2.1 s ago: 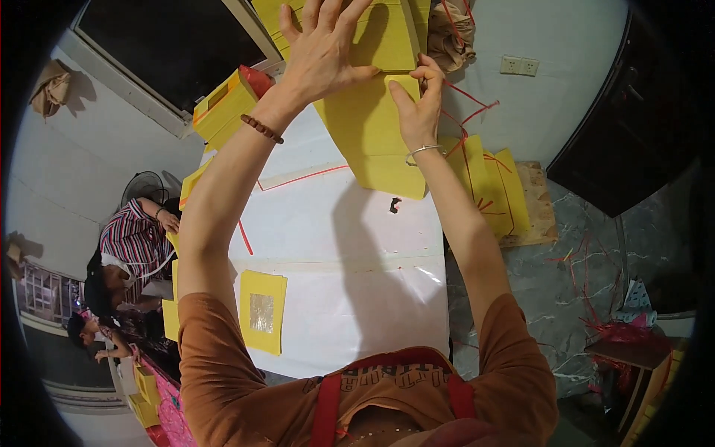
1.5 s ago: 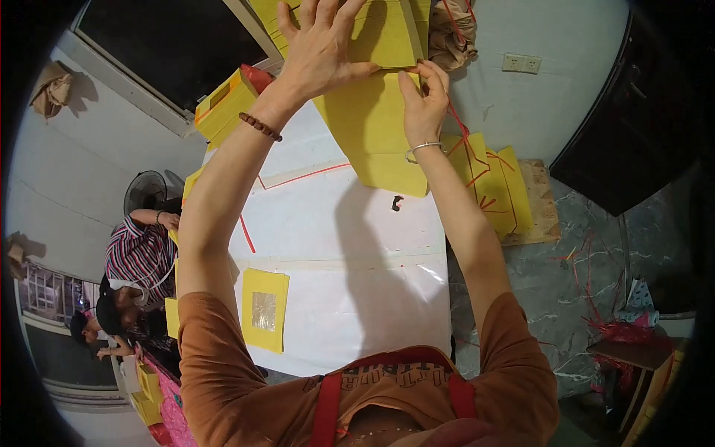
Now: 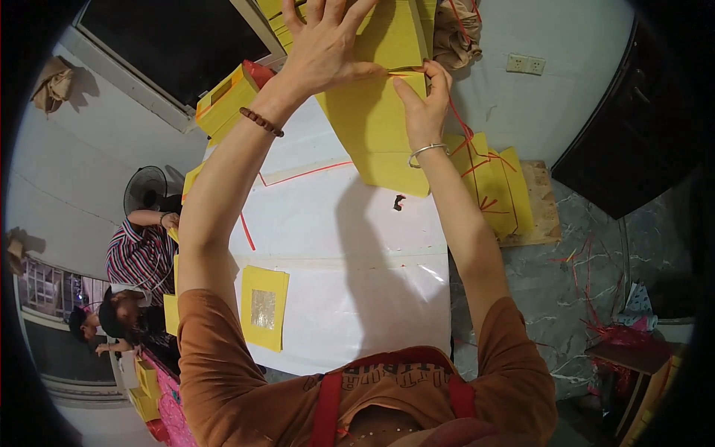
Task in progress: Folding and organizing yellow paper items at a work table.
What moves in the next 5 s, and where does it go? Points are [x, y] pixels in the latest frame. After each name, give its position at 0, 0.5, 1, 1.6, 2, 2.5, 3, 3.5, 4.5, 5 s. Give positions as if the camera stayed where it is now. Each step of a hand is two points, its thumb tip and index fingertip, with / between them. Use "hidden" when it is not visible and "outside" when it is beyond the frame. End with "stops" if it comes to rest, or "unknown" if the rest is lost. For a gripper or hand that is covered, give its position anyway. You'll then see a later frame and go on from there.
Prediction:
thick stack of yellow foil paper with orange stripe: [380, 29] [377, 30] [343, 4] [351, 14] [348, 19] [342, 13] [349, 18] [335, 19] [260, 267] [364, 310]
red plastic string: [463, 121] [463, 121] [463, 121] [486, 168] [400, 126] [378, 118] [388, 129] [397, 109] [404, 228] [438, 296]
left hand: [389, 71]/outside [386, 72]/outside [386, 79]/[409, 18] [395, 75]/[414, 15] [385, 78]/[414, 19] [389, 74]/[411, 13] outside outside [211, 351]/[197, 286] [323, 360]/[322, 324]
right hand: [396, 82]/[416, 68] [395, 81]/[418, 67] [403, 82]/[440, 66] [424, 160]/[440, 130] [404, 99]/[403, 82] [401, 70]/[398, 72] [410, 66]/[407, 63] [427, 30]/[399, 28] [377, 216]/[334, 214] [411, 296]/[397, 294]

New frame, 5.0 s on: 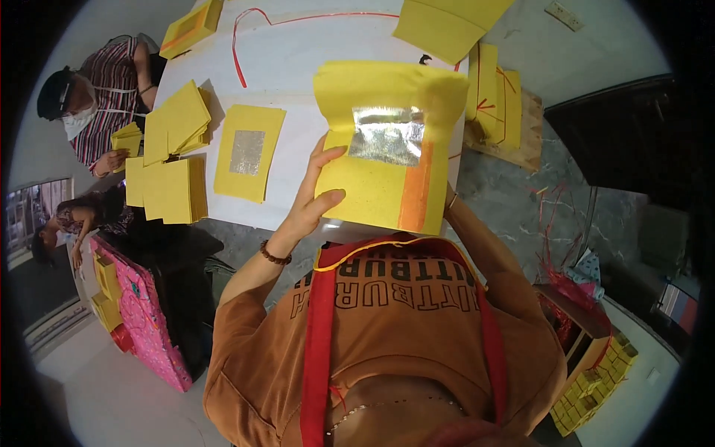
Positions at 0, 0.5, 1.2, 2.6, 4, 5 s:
red plastic string: [456, 154] [462, 118] [543, 111] outside outside hidden
left hand: [341, 194]/[342, 150] [343, 202]/[347, 158] [314, 65]/[320, 55] unknown
right hand: [430, 146]/[406, 148] [426, 164]/[416, 160] [609, 144]/[614, 138] outside unknown

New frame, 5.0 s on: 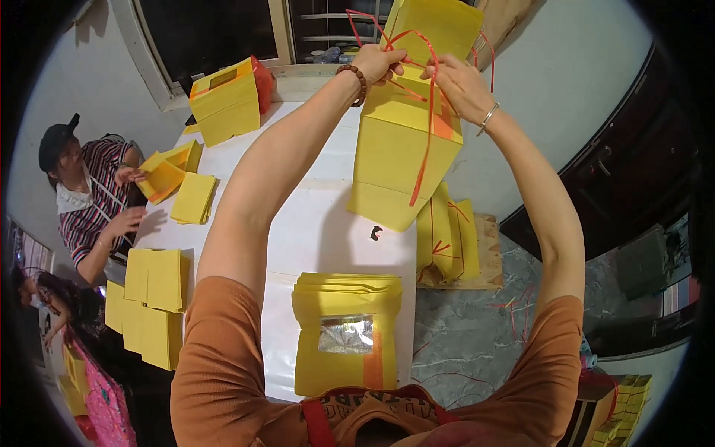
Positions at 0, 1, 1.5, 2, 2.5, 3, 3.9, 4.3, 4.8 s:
red plastic string: [425, 50] [412, 65] [410, 68] [386, 51] [420, 67] [434, 83] [419, 74] [408, 83] [406, 103]
left hand: [406, 53]/[407, 63] [389, 53]/[393, 65] [377, 56]/[379, 68] [349, 24]/[359, 34] outside [425, 55]/[404, 22] [402, 58]/[403, 60] [398, 67]/[400, 65] [360, 90]/[355, 87]
right hand: [429, 73]/[429, 73] [449, 58]/[439, 73] [454, 63]/[441, 70] [435, 101]/[433, 99] [413, 74]/[408, 68] [408, 67]/[401, 71] [414, 72]/[409, 63] [409, 71]/[416, 65] [426, 107]/[434, 106]

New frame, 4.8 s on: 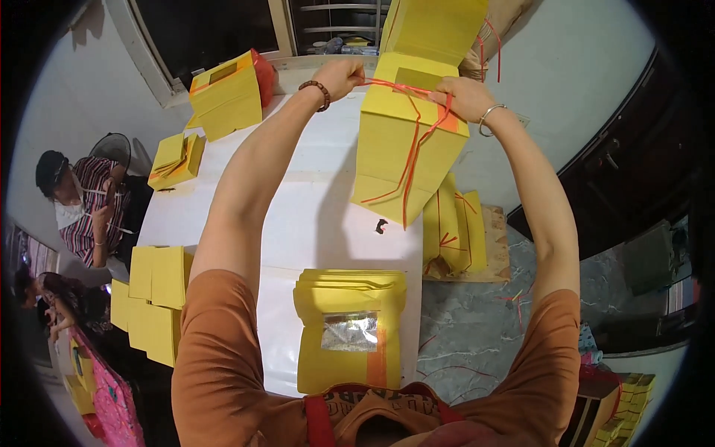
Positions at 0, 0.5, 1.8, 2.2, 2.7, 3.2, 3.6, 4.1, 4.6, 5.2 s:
thick stack of yellow foil paper with orange stripe: [350, 332] [350, 332] [350, 332] [350, 332] [350, 332] [350, 332] [350, 332] [354, 324] [343, 350] [321, 398]
red plastic string: [411, 92] [403, 80] [399, 70] [401, 68] [402, 76] [447, 204] stops
left hand: [363, 78]/[357, 76] [378, 47]/[380, 42] [396, 75]/[398, 78] [398, 62]/[402, 67] [389, 66]/[387, 62] [337, 79]/[343, 66] [276, 244]/[296, 237] [306, 299]/[325, 292] [308, 324]/[322, 313] [362, 423]/[381, 399]
right hand: [432, 95]/[440, 95] [415, 51]/[402, 63] [401, 67]/[404, 58] [405, 63]/[414, 58] [411, 76]/[414, 73] [509, 115]/[511, 104] [440, 278]/[428, 265] [393, 303]/[378, 294] [380, 314]/[368, 306] [354, 364]/[347, 353]

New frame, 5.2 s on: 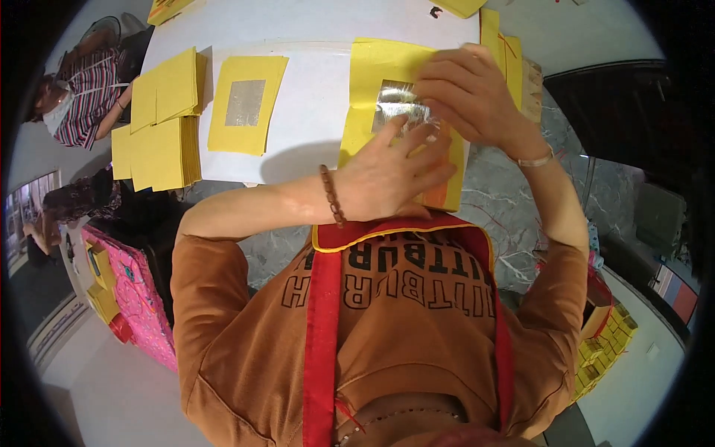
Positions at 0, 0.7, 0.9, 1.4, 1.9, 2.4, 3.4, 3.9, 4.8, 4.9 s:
thick stack of yellow foil paper with orange stripe: [404, 121] [405, 101] [404, 101] [394, 86] [386, 81] [401, 86] [403, 95] [405, 102] [411, 120] [408, 121]
left hand: [421, 209]/[449, 172] [408, 209]/[441, 200] [408, 209]/[440, 201] [414, 206]/[452, 192] [419, 190]/[449, 154] [414, 196]/[452, 191] [424, 183]/[458, 152] [399, 74]/[393, 31] [401, 184]/[412, 140] [394, 172]/[403, 121]
right hand: [431, 106]/[425, 86] [404, 91]/[378, 75] [401, 87]/[375, 68] [399, 81]/[373, 68] [402, 81]/[374, 63] [401, 75]/[375, 60] [487, 56]/[487, 34] [445, 65]/[453, 55] [471, 72]/[474, 57] [482, 91]/[480, 72]

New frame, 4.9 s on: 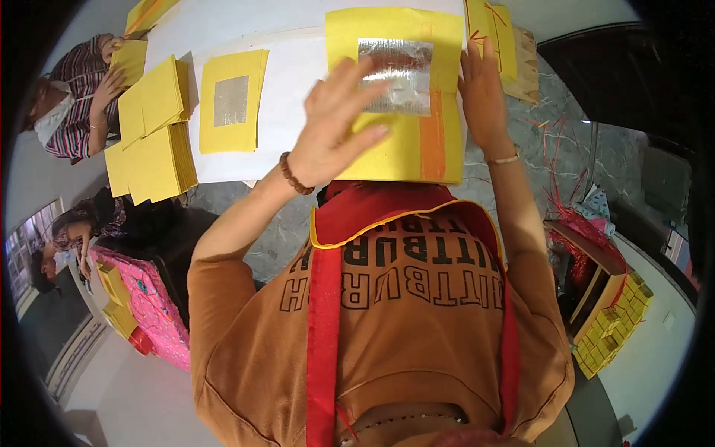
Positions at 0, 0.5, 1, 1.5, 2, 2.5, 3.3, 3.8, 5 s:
thick stack of yellow foil paper with orange stripe: [394, 92] [394, 84] [411, 87] [418, 86] [414, 89] stops
thin stack of yellow foil paper: [231, 101] [231, 101] [231, 101] [236, 98] [250, 93] outside [401, 12] [417, 11] hidden
left hand: [388, 148]/[391, 94] [335, 101]/[343, 89] [333, 101]/[341, 84] [232, 109]/[206, 104] [229, 101]/[214, 93] outside [355, 13]/[344, 6] [353, 10]/[339, 1] [403, 174]/[414, 138]
right hand: [473, 56]/[469, 38] [448, 115]/[431, 110] [475, 104]/[452, 93] [488, 106]/[459, 98] [484, 99]/[456, 91] outside [443, 19]/[448, 9] [462, 32]/[469, 17] [489, 129]/[453, 136]

